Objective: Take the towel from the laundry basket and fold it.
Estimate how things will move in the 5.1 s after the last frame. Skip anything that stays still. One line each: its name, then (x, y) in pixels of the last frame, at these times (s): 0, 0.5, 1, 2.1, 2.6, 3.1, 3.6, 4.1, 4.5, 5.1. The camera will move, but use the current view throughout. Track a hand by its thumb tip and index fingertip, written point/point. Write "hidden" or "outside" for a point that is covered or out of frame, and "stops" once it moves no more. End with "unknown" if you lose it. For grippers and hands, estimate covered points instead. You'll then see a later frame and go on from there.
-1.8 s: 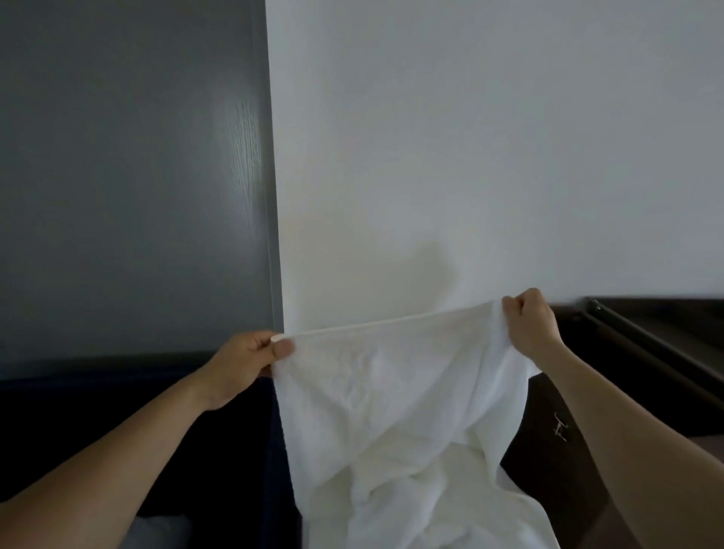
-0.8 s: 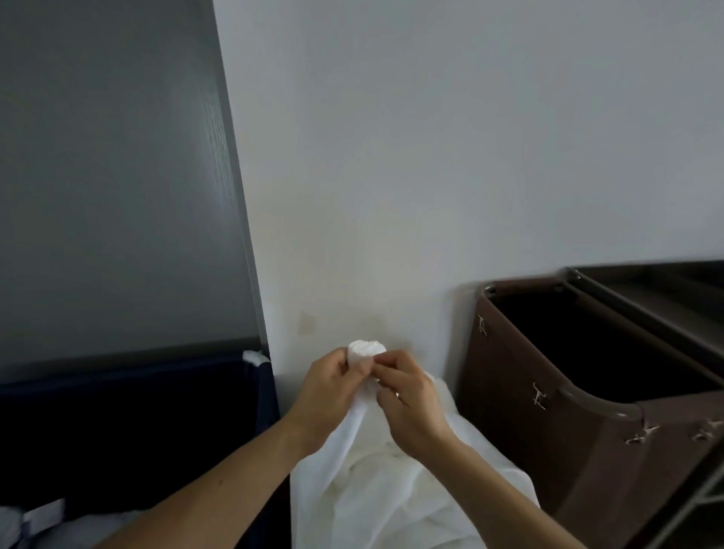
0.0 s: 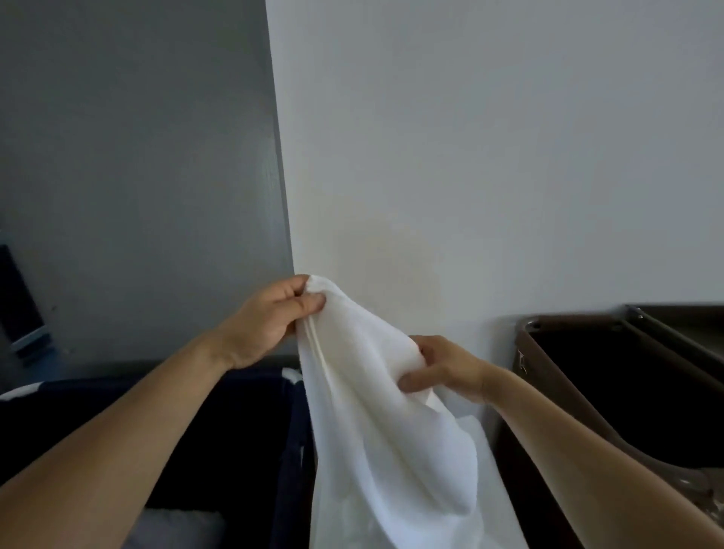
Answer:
white towel: (385, 419) (385, 425) (373, 429) (417, 392) (410, 240) (409, 264) (398, 522) (405, 392) (400, 236) outside
left hand: (324, 299)/(337, 301) (280, 317)/(278, 328) (285, 317)/(280, 325) (302, 316)/(309, 323) (291, 54)/(287, 58) (239, 75)/(241, 78) (255, 350)/(264, 355) (289, 255)/(289, 257) (209, 58)/(206, 59) (194, 511)/(213, 491)
right hand: (403, 394)/(393, 371) (465, 379)/(458, 358) (458, 415)/(478, 410) (549, 312)/(547, 322) (596, 39)/(603, 29) (623, 32)/(631, 31) (568, 335)/(577, 345) (519, 248)/(524, 251) (620, 19)/(629, 3) (705, 456)/outside

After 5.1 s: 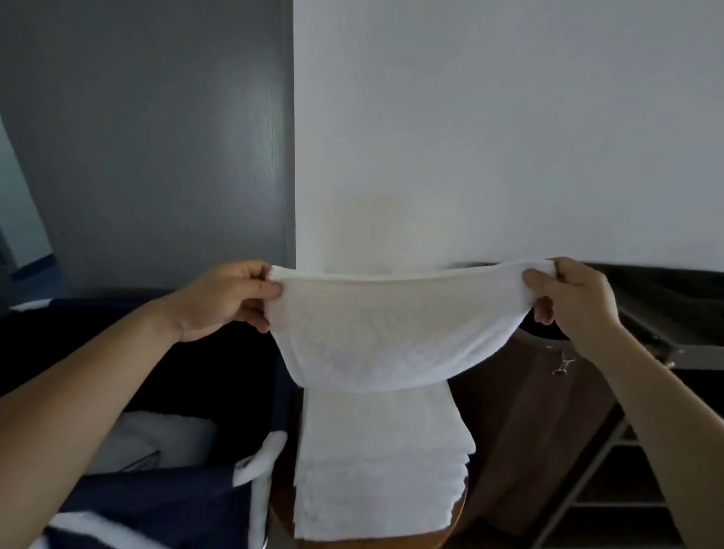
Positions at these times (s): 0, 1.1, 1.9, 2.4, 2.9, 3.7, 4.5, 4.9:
white towel: (396, 328) (381, 367) (374, 366) (371, 365) (374, 369) (375, 365) (373, 325) (386, 262)
left hand: (283, 292)/(286, 292) (325, 337)/(327, 342) (324, 372)/(314, 374) (324, 396)/(318, 402) (323, 400)/(317, 409) (324, 388)/(318, 393) (321, 319)/(325, 318) (324, 256)/(329, 253)
right hand: (526, 275)/(533, 288) (422, 331)/(422, 332) (415, 360)/(422, 366) (419, 385)/(428, 382) (422, 382)/(443, 393) (426, 380)/(424, 378) (417, 314)/(420, 315) (440, 247)/(442, 245)

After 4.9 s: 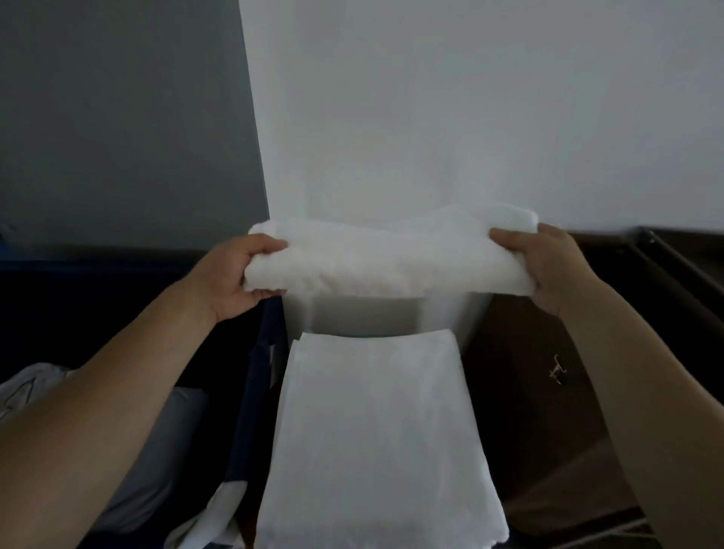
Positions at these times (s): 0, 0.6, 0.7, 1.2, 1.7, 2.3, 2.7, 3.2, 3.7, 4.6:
white towel: (390, 258) (381, 413) (382, 413) (379, 412) (383, 419) (384, 417) stops
stack of fluffy white towels: (379, 436) (379, 436) (379, 436) (379, 436) (379, 436) (379, 436) (379, 436) (391, 484) (382, 491) (388, 484)
left hand: (282, 245)/(292, 239) (306, 450)/(305, 462) (303, 437)/(301, 442) (296, 451)/(277, 452) (353, 462)/(338, 417) (317, 448)/(277, 431) (317, 450)/(307, 472) (313, 432)/(309, 452) (301, 450)/(306, 476) (299, 448)/(301, 478)
right hand: (490, 232)/(494, 228) (454, 444)/(468, 449) (456, 436)/(472, 441) (465, 441)/(495, 428) (406, 451)/(420, 408) (420, 440)/(462, 403) (439, 449)/(449, 464) (446, 443)/(443, 466) (451, 455)/(445, 477) (450, 458)/(442, 472)

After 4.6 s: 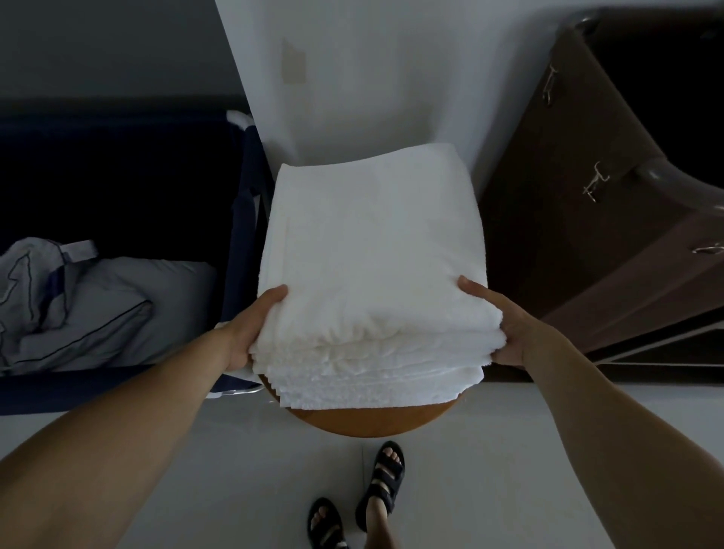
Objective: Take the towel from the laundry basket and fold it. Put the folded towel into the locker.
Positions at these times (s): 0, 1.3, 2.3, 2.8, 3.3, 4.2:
white towel: (376, 249) (414, 313) (420, 306) (420, 303) (424, 302) outside
stack of fluffy white towels: (378, 294) (410, 357) (434, 333) (435, 326) (444, 326) outside
left hand: (290, 286)/(299, 318) (314, 364)/(305, 362) (334, 298)/(332, 314) (340, 290)/(323, 313) (342, 291)/(335, 294) outside/(556, 463)
right hand: (453, 282)/(443, 303) (516, 364)/(499, 370) (512, 297)/(493, 316) (507, 289)/(490, 297) (494, 304)/(484, 309) outside

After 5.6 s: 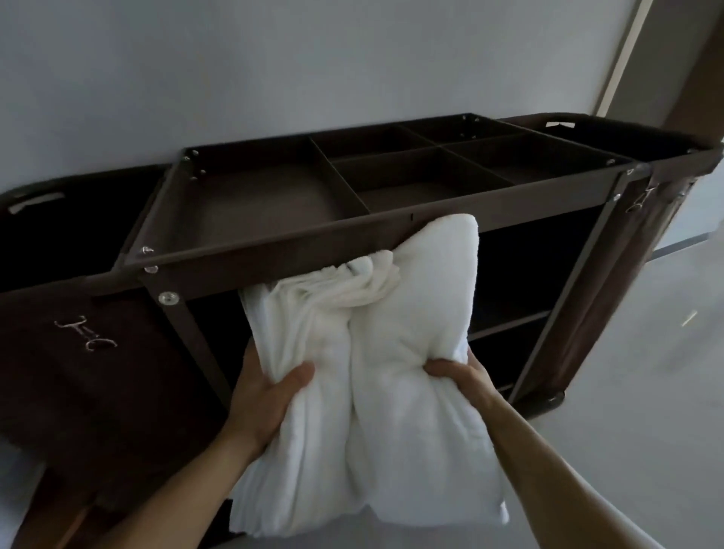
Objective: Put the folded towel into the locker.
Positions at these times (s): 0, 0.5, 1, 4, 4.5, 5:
white towel: (379, 379) (376, 352) (375, 331) (322, 283) (335, 296) (333, 285)
stack of fluffy white towels: (368, 396) (374, 375) (380, 359) (324, 316) (339, 321) (330, 317)

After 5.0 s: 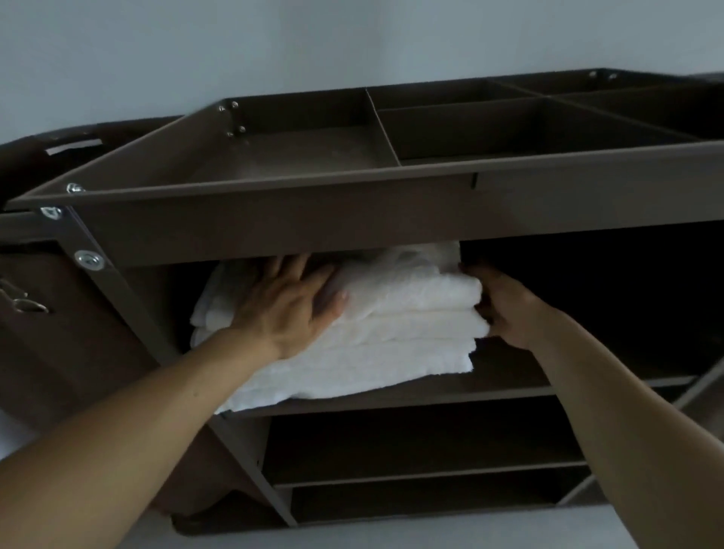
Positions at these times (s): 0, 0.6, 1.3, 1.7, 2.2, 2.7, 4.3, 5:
white towel: (362, 283) (343, 311) (337, 314) stops
stack of smooth white towels: (11, 436) (11, 436) (11, 436) (11, 436) (11, 436) (19, 450) outside outside
left hand: (344, 291)/(336, 261) (298, 311)/(283, 275) (229, 440)/(227, 357) outside outside outside outside outside
right hand: (459, 262)/(444, 269) (374, 318)/(385, 268) (234, 404)/(280, 328) outside outside outside/(24, 369) outside outside

